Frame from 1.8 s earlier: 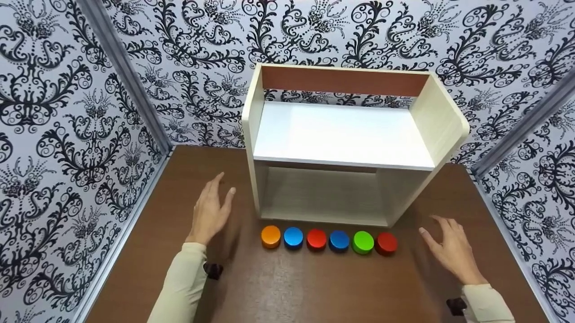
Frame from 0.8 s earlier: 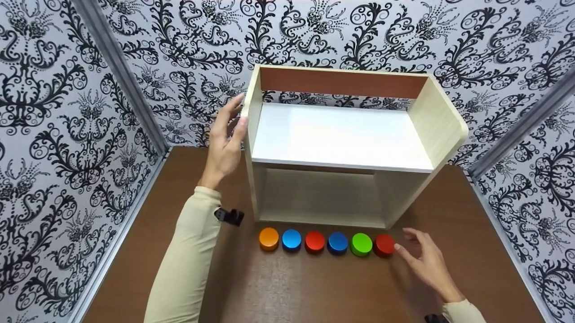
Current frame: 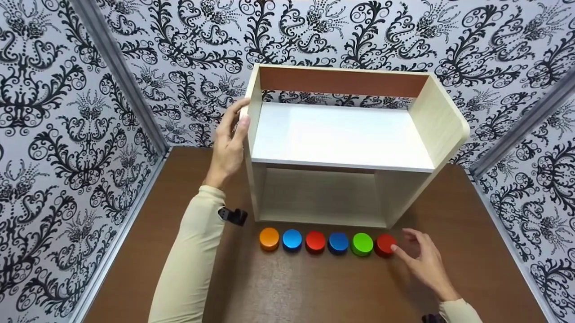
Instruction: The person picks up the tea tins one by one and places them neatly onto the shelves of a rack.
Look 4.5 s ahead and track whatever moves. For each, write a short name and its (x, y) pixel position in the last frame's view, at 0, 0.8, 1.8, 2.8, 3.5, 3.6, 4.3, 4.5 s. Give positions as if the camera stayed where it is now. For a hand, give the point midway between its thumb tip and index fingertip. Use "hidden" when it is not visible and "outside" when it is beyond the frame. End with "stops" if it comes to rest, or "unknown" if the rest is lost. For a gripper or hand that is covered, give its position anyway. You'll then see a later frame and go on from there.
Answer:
red round tea tin: (385, 245) (385, 245) (385, 244) (395, 237) (373, 208) (367, 202) (333, 152) (318, 138)
right hand: (399, 242) (395, 251) (384, 248) (392, 242) (370, 214) (366, 207) (330, 159) (314, 146)

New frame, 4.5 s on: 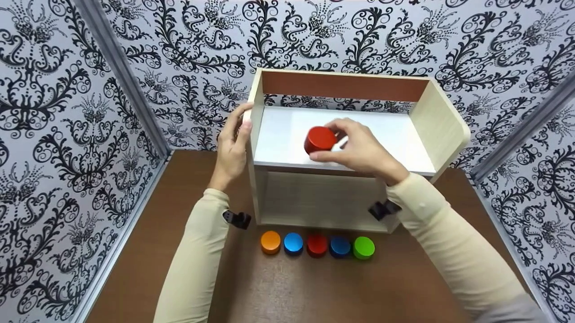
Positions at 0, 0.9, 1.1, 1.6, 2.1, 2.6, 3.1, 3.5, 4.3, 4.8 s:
red round tea tin: (320, 141) (292, 137) stops
right hand: (316, 149) (290, 145) (289, 144) (293, 142) (313, 146) (340, 178) (357, 215) (365, 237) (373, 254) (369, 257)

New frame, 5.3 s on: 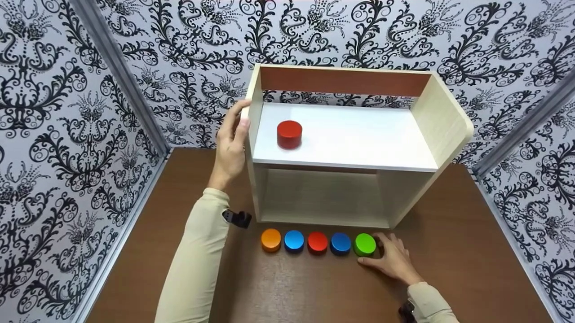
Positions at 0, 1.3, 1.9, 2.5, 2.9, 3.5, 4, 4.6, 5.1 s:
green round tea tin: (364, 244) (370, 235) (367, 206) (361, 156) (352, 141) (344, 137) stops
right hand: (366, 250) (366, 240) (363, 212) (357, 163) (348, 149) (341, 145) (342, 143) (347, 142) (361, 149)

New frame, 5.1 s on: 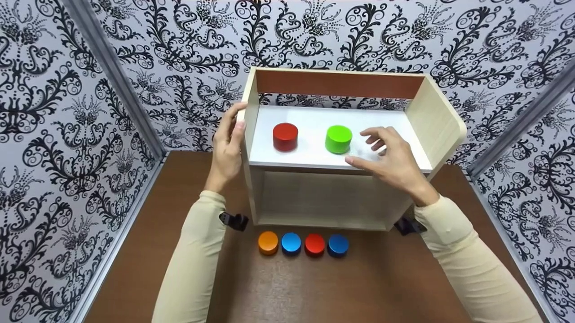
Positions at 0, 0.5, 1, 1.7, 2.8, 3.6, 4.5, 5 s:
dark blue round tea tin: (337, 245) (337, 245) (337, 245) (337, 245) (337, 245) (338, 245) (351, 244) (362, 232)
right hand: (356, 151) (359, 188) (355, 223) (354, 246) (343, 251) (334, 247) (345, 247) (356, 237)

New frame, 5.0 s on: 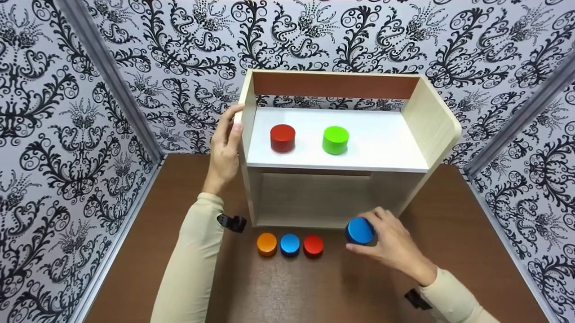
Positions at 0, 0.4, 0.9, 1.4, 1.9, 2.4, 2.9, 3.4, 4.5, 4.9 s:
dark blue round tea tin: (359, 231) (376, 206) (387, 165) (387, 143) stops
right hand: (354, 237) (368, 211) (380, 169) (384, 146) (383, 143) (382, 143) (382, 144) (381, 143) (388, 159) (369, 190)

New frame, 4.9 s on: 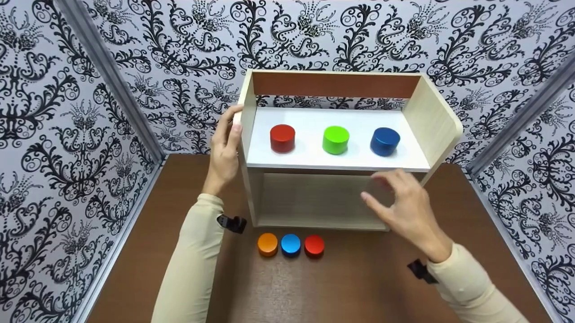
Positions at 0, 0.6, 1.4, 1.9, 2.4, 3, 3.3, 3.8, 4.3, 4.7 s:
red round tea tin: (314, 246) (314, 246) (314, 246) (314, 246) (314, 244) (315, 240) (311, 222) (294, 210) (288, 209) (287, 209)
right hand: (369, 190) (341, 234) (329, 262) (321, 252) (313, 247) (312, 244) (309, 228) (292, 214) (288, 213) (287, 213)

